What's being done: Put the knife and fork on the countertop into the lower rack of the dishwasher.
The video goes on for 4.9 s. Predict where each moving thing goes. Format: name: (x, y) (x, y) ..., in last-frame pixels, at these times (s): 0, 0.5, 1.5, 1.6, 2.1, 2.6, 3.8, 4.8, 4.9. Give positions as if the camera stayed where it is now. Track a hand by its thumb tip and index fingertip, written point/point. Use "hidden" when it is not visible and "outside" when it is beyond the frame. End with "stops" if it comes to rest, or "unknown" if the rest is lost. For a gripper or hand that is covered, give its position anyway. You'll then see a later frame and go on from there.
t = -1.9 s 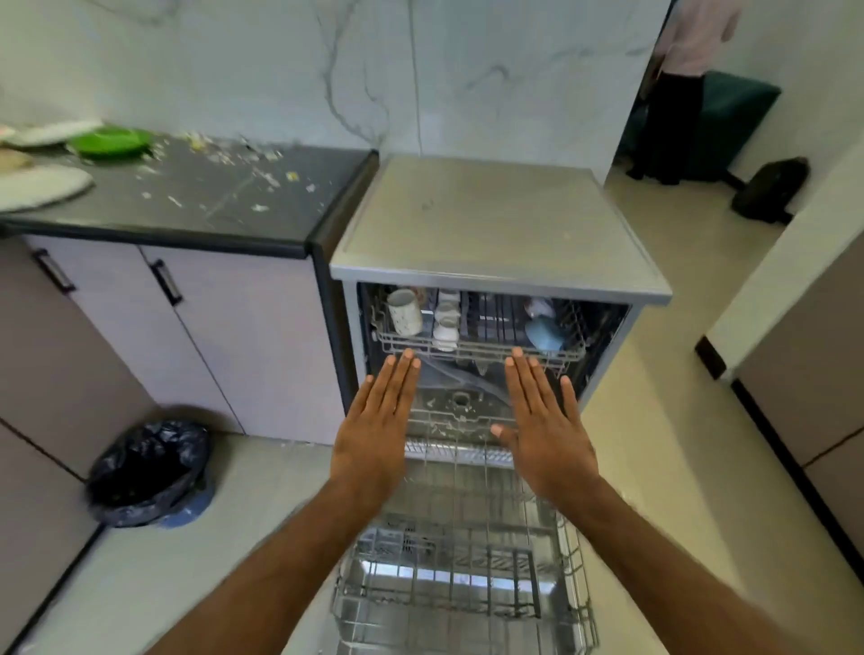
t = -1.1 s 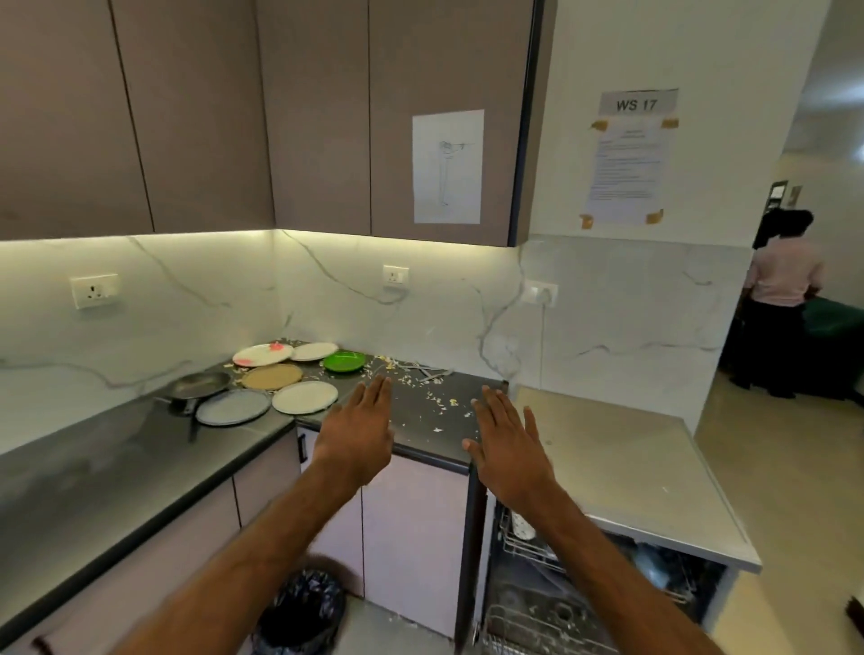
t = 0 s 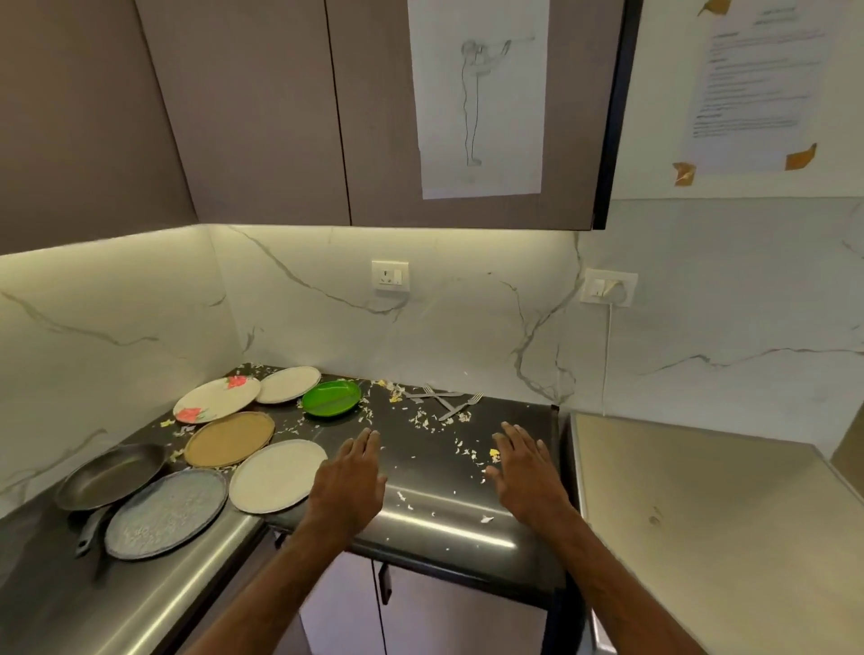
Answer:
steel fork: (460, 408) (460, 408) (457, 411) (461, 411) (484, 424) (471, 410) (601, 577) outside outside
left hand: (388, 472)/(376, 424) (416, 412)/(408, 381) (415, 459)/(420, 430) (413, 459)/(420, 430) (412, 458)/(421, 430) (456, 424)/(456, 429) (583, 597)/(582, 609) outside outside
right hand: (487, 466)/(495, 429) (480, 417)/(487, 392) (476, 400)/(463, 387) (476, 404)/(466, 394) (496, 428)/(495, 418) (462, 421)/(460, 416) (581, 613)/(574, 610) outside outside

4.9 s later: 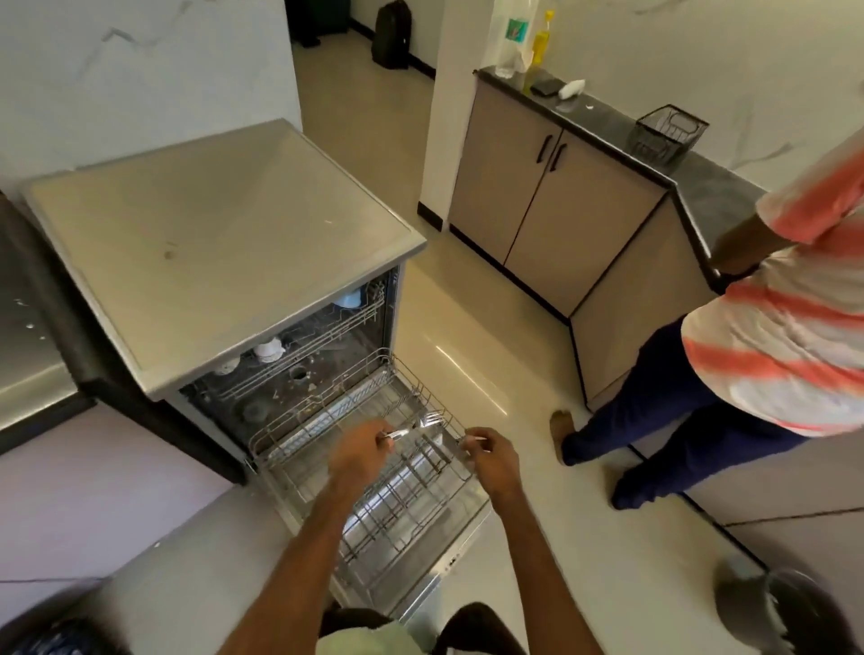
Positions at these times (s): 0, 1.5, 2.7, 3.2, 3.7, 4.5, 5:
steel fork: (409, 429) (407, 454) (410, 451) (410, 451) (409, 451) (412, 446) hidden
left hand: (388, 440)/(396, 435) (394, 483)/(393, 470) (393, 474)/(392, 467) (394, 467)/(393, 462) (396, 467)/(394, 463) (397, 466)/(393, 454) (390, 448)/(380, 430)
right hand: (469, 443)/(465, 437) (431, 441)/(427, 437) (429, 438)/(428, 435) (428, 440)/(428, 438) (425, 438)/(424, 437) (432, 429)/(427, 426) (418, 407)/(409, 403)

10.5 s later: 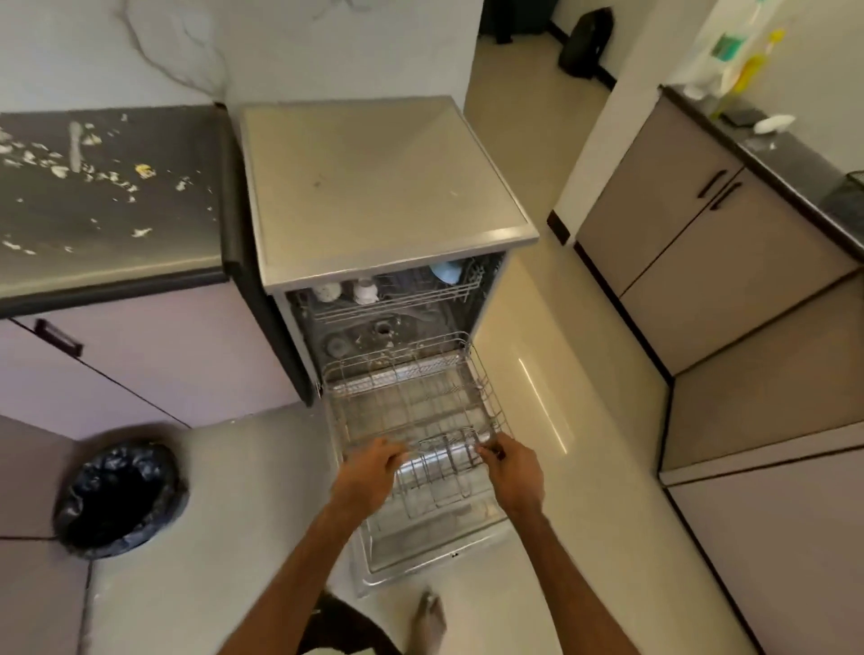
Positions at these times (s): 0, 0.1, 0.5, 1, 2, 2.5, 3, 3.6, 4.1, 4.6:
steel fork: (439, 450) (456, 466) (463, 460) (456, 442) (454, 438) (452, 439) (451, 441) (453, 441) (453, 442) hidden
left hand: (401, 454)/(409, 456) (418, 471)/(432, 475) (434, 473)/(437, 466) (434, 451)/(436, 446) (429, 450)/(430, 445) (427, 451)/(427, 448) (426, 456)/(427, 448) (426, 454)/(424, 446) (428, 452)/(426, 442) (407, 460)/(407, 457)
right hand: (478, 448)/(482, 453) (489, 464)/(491, 469) (501, 455)/(502, 454) (482, 441)/(481, 439) (476, 436)/(475, 435) (475, 439)/(475, 438) (476, 449)/(473, 438) (477, 442)/(477, 437) (476, 442)/(478, 440) (455, 441)/(454, 441)

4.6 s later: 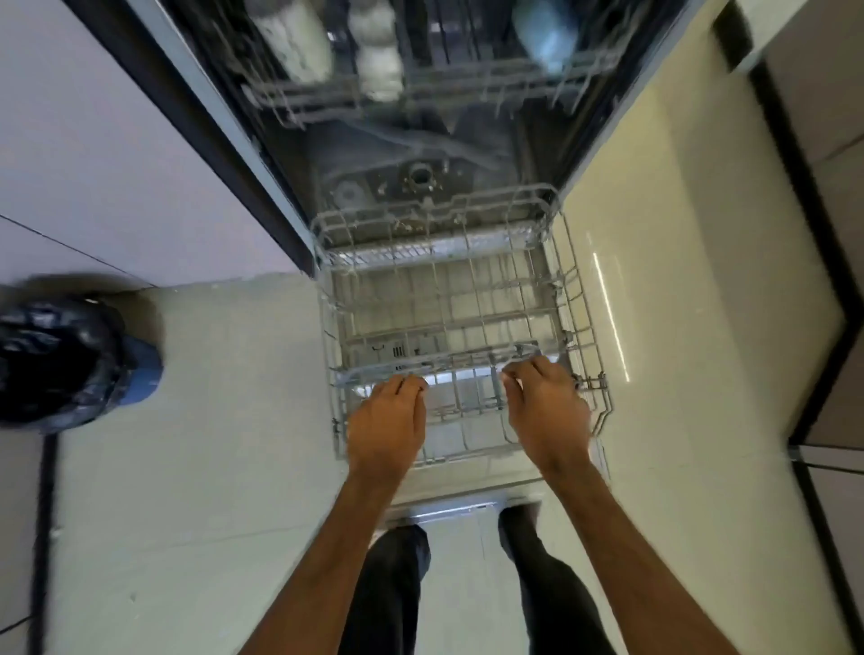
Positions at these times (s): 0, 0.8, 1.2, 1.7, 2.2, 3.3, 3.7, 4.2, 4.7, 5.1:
steel table knife: hidden outside outside outside outside outside outside outside (13, 413) outside

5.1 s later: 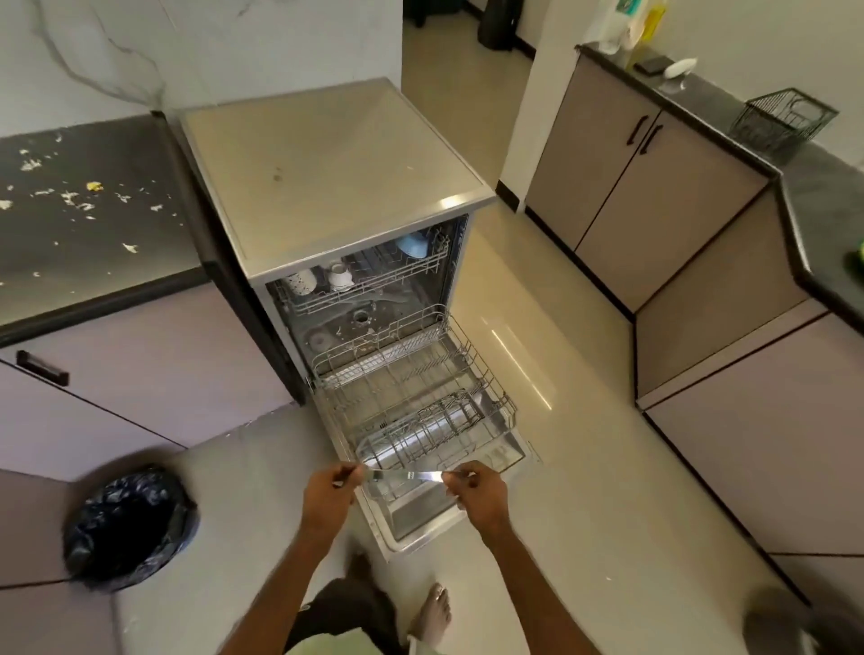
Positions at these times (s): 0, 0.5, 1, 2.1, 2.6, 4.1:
steel table knife: (412, 475) (466, 432) (455, 415) (448, 415) (451, 406) hidden
left hand: (362, 471)/(366, 474) (426, 449)/(423, 439) (432, 429)/(433, 430) (426, 427)/(423, 429) (431, 418)/(429, 419) outside
right hand: (447, 481)/(454, 483) (504, 432)/(499, 430) (482, 409)/(477, 406) (475, 410)/(469, 403) (480, 407)/(477, 405) outside

